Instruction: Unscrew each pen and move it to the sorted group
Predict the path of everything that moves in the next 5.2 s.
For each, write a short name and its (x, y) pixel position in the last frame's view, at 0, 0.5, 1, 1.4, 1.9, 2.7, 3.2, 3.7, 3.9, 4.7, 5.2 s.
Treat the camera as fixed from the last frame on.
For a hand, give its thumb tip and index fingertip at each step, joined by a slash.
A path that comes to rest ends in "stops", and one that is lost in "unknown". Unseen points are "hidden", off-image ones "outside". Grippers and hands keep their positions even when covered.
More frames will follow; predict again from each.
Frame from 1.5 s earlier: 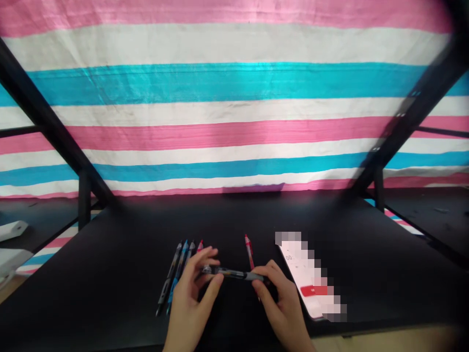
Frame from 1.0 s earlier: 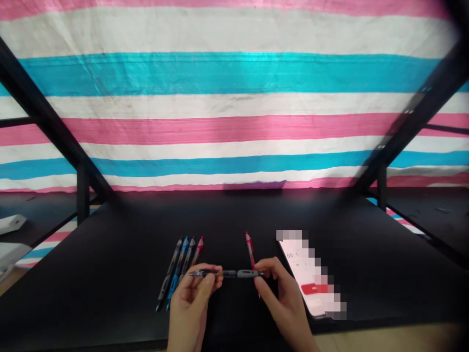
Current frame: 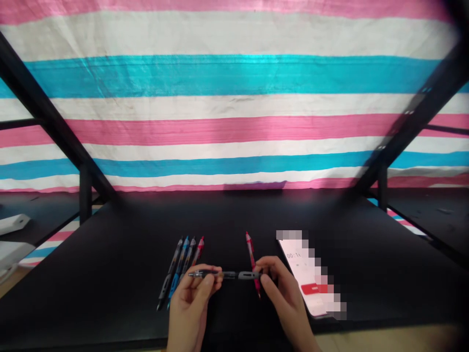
black pen with gray grip: (228, 275) (227, 274) (231, 272) (232, 272) (227, 274) (220, 274) (221, 274) (222, 281) (226, 279) (205, 279) (204, 276)
left hand: (213, 273)/(210, 270) (213, 272)/(210, 270) (206, 273)/(205, 270) (206, 272)/(206, 272) (212, 273)/(210, 271) (210, 274)/(209, 272) (210, 273)/(208, 272) (209, 273)/(210, 269) (212, 271)/(213, 267) (207, 245)/(202, 234) (207, 241)/(200, 230)
right hand: (259, 272)/(255, 274) (256, 271)/(253, 275) (273, 273)/(274, 269) (276, 271)/(277, 269) (259, 276)/(257, 273) (256, 276)/(253, 278) (254, 278)/(252, 270) (256, 279)/(267, 307) (259, 277)/(269, 307) (266, 271)/(257, 294) (264, 272)/(256, 294)

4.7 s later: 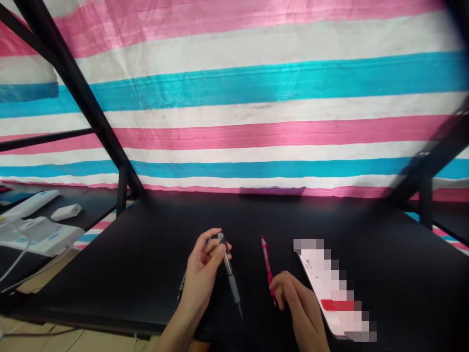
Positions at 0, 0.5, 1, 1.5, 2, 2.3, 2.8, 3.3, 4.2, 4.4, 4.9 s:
black pen with gray grip: (229, 271) (229, 268) (217, 254) (220, 264) (210, 276) (224, 252) stops
red pen with pink grip: (268, 269) (268, 269) (268, 269) (268, 269) (268, 269) (268, 269) (257, 273) (254, 264) (244, 276) stops
left hand: (226, 243)/(220, 232) (226, 239)/(219, 228) (222, 225)/(217, 213) (233, 238)/(234, 227) (223, 251)/(231, 239) (254, 269)/(273, 264) (244, 270)/(256, 267) (250, 273)/(255, 251) (227, 268)/(226, 266) stops
right hand: (283, 277)/(272, 298) (280, 277)/(272, 298) (282, 278)/(272, 299) (282, 277)/(274, 300) (284, 277)/(274, 300) (296, 273)/(283, 290) (271, 274)/(266, 290) (274, 273)/(267, 275) (278, 274)/(277, 296) (280, 272)/(275, 290) (277, 274)/(274, 286)

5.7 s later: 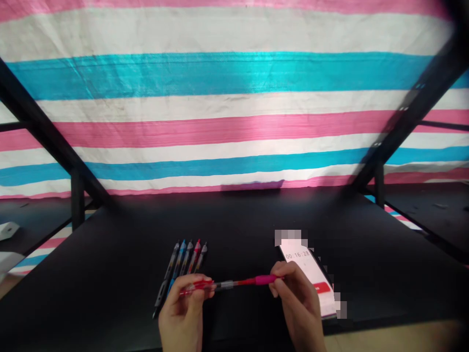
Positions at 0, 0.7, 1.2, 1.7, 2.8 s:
left hand: (201, 284)/(200, 282) (199, 286)/(200, 284) (205, 286)/(204, 284) (207, 284)/(202, 282) (206, 272)/(206, 270)
right hand: (278, 279)/(276, 279) (293, 276)/(293, 279) (268, 285)/(267, 288) (261, 288)/(256, 270) (253, 282)/(259, 310)

